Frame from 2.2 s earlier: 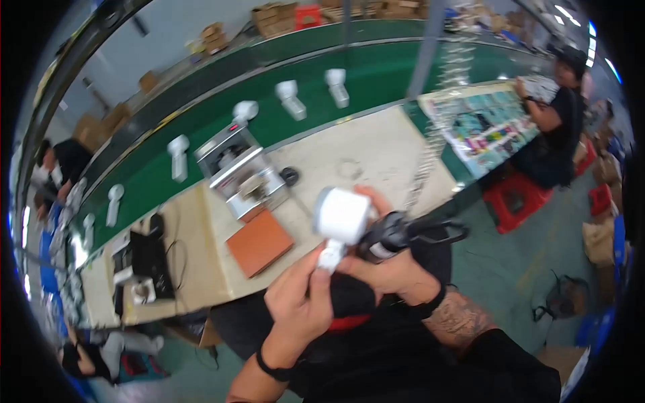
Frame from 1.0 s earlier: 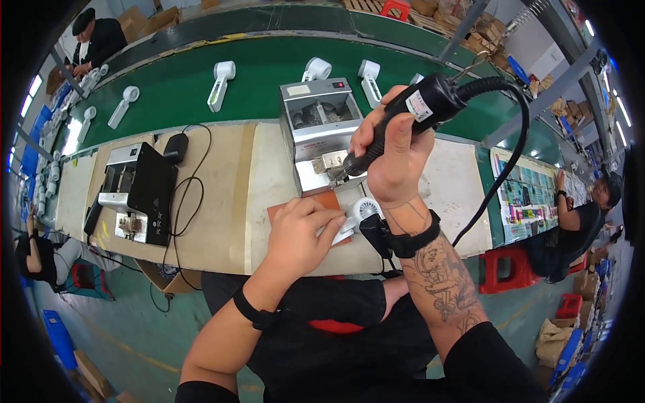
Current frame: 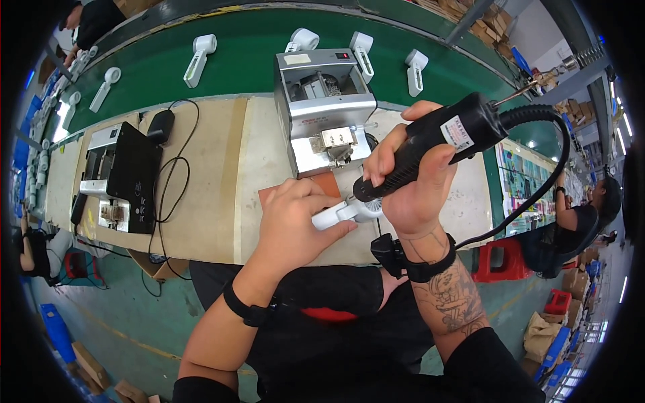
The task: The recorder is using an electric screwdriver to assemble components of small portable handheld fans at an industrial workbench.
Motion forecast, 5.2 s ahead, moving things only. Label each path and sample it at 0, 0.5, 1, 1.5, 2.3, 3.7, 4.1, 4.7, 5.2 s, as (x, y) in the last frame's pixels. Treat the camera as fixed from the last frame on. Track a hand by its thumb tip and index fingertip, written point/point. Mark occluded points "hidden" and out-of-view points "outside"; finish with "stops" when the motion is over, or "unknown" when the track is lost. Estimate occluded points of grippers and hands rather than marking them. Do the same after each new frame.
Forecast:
black electric screwdriver: (433, 144) (421, 160) (434, 125) (415, 119) (438, 169) (549, 263) (546, 257) (529, 283) (514, 268)
white handheld fan: (345, 211) (342, 213) (353, 211) (348, 203) (340, 205) (216, 48) (158, 68) stops
white handheld fan: (301, 42) (301, 42) (301, 42) (301, 42) (301, 42) (301, 42) (301, 42) (227, 43) (289, 174)
left hand: (349, 229)/(341, 209) (351, 226)/(342, 206) (349, 232)/(340, 204) (347, 226)/(336, 197) (346, 225)/(334, 199) (207, 72)/(199, 60) (215, 44)/(203, 46) (221, 54)/(210, 51) (251, 187)/(241, 165)
right hand: (449, 156)/(407, 114) (410, 187)/(391, 134) (455, 142)/(406, 94) (430, 116)/(389, 94) (457, 186)/(411, 138) (559, 277)/(548, 251) (545, 267)/(534, 246) (543, 290)/(535, 266) (537, 281)/(516, 241)

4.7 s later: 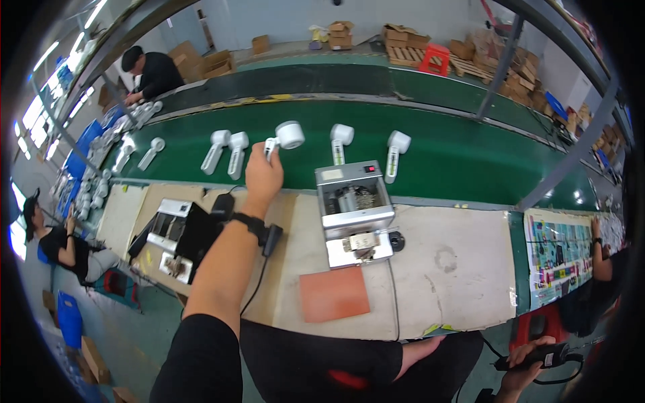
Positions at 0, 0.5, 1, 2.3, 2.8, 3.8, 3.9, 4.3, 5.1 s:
black electric screwdriver: (534, 358) (505, 348) (443, 270) (414, 245) (398, 260) (409, 241) (412, 247) (420, 283) (385, 282)
white handheld fan: (283, 139) (311, 277) (366, 304) (371, 292) (363, 294) (369, 290) (369, 290) (363, 294) (353, 300)
left hand: (279, 152)/(269, 148) (294, 275)/(288, 260) (352, 303)/(354, 290) (365, 305)/(360, 289) (363, 305)/(358, 287) (364, 302)/(359, 287) (364, 302)/(359, 287) (367, 308)/(359, 289) (361, 309)/(360, 290)
right hand: (545, 363)/(545, 340) (521, 359)/(513, 322) (466, 272)/(437, 234) (423, 242)/(397, 221) (385, 269)/(381, 239) (406, 239)/(392, 218) (412, 247)/(395, 223) (416, 297)/(401, 257) (363, 315)/(368, 270)

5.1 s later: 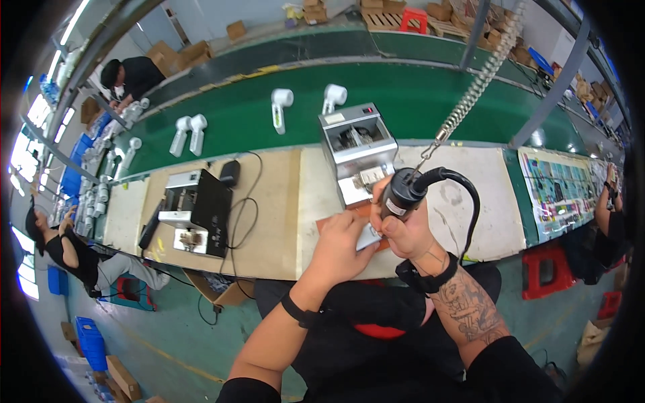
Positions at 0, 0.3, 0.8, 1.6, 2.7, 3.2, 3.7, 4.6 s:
black electric screwdriver: (400, 197) (540, 215) (536, 244) (530, 247) (407, 144) (417, 165) (402, 173) (423, 174)
white handheld fan: (369, 236) (353, 239) (300, 103) (252, 118) stops
white handheld fan: (280, 108) (280, 108) (280, 108) (270, 98) (384, 222) (380, 227) stops
left hand: (378, 246)/(374, 226) (342, 262)/(339, 239) (296, 128)/(295, 119) (261, 117)/(253, 114) (370, 239)/(377, 227) (370, 238)/(371, 223) (370, 238)/(371, 221) (381, 243)/(372, 221)
right hand: (388, 227)/(381, 194) (571, 230)/(531, 196) (548, 256)/(529, 235) (537, 254)/(525, 240) (393, 142)/(390, 137) (412, 164)/(397, 153) (394, 188)/(383, 169) (420, 175)/(405, 158)

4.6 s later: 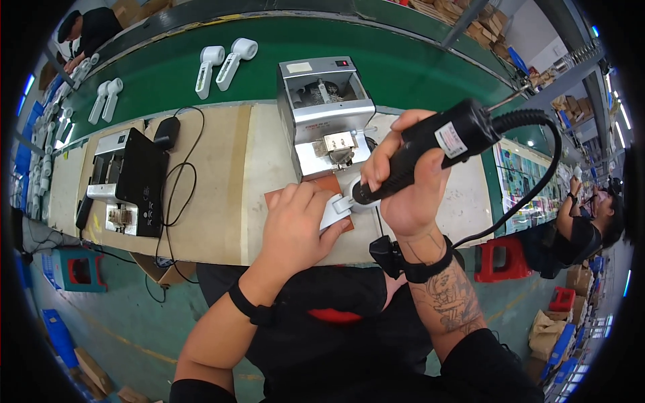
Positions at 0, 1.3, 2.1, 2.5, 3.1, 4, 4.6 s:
black electric screwdriver: (428, 150) (536, 224) (514, 236) (512, 240) (456, 117) (418, 128) (420, 139)
white handheld fan: (345, 205) (246, 163) (259, 61) stops
white handheld fan: (236, 61) (236, 61) (221, 50) (228, 73) (352, 213) (353, 204) (348, 201)
left hand: (345, 226)/(336, 199) (235, 190)/(236, 171) (217, 69)/(204, 70) (214, 114)/(205, 99) (322, 222)/(326, 206) (344, 228)/(355, 209) (345, 226)/(356, 206)
right hand: (431, 152)/(400, 124) (566, 241)/(541, 196) (520, 242)/(506, 223) (523, 248)/(507, 224) (482, 120)/(425, 88) (420, 123)/(387, 110) (416, 139)/(391, 122)

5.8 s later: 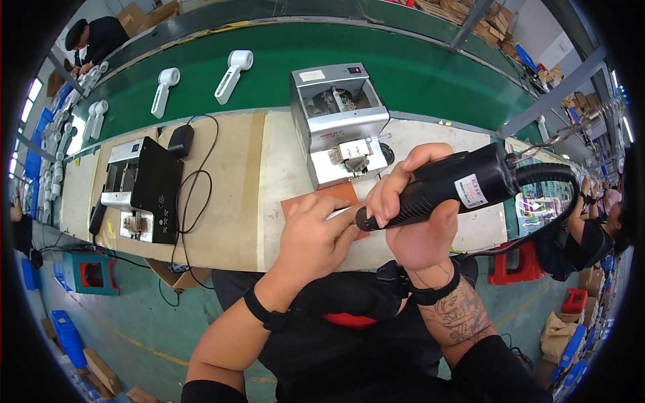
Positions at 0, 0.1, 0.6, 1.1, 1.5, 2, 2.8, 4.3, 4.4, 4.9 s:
black electric screwdriver: (441, 187) (444, 190) (441, 189) (452, 167) (443, 157) (423, 175) (436, 121) (424, 112) (421, 119) (442, 159)
white handheld fan: (344, 212) (343, 212) (343, 212) (367, 215) (368, 215) (359, 218) (368, 213) stops
left hand: (358, 229)/(361, 217) (359, 228)/(360, 218) (358, 227)/(361, 217) (363, 229)/(358, 203) stops
right hand: (466, 215)/(410, 163) (469, 218)/(414, 164) (468, 216)/(413, 164) (481, 182)/(428, 143) (473, 158)/(421, 135) (395, 197)/(384, 158) (440, 128)/(406, 101) (433, 116)/(394, 94) (415, 120)/(387, 96) (439, 168)/(411, 132)

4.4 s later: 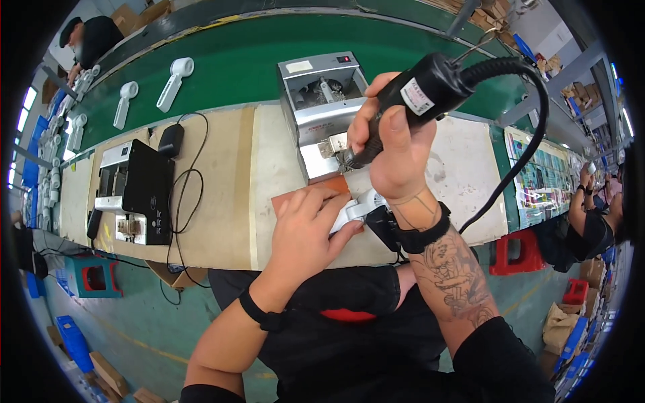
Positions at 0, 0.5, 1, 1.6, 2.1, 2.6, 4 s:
black electric screwdriver: (408, 109) (433, 152) (405, 157) (406, 111) (446, 177) (428, 185) (533, 251)
white handheld fan: (358, 209) (360, 214) (355, 215) (356, 209) (354, 210) (350, 213) (218, 54)
left hand: (358, 226)/(349, 200) (357, 228)/(349, 202) (356, 228)/(349, 198) (355, 225)/(347, 199) (354, 226)/(347, 202) (355, 228)/(347, 202) (206, 67)/(239, 68)
right hand: (400, 110)/(372, 85) (428, 163)/(399, 123) (395, 192)/(370, 149) (398, 107)/(374, 91) (454, 199)/(417, 148) (414, 222)/(386, 165) (543, 263)/(525, 235)

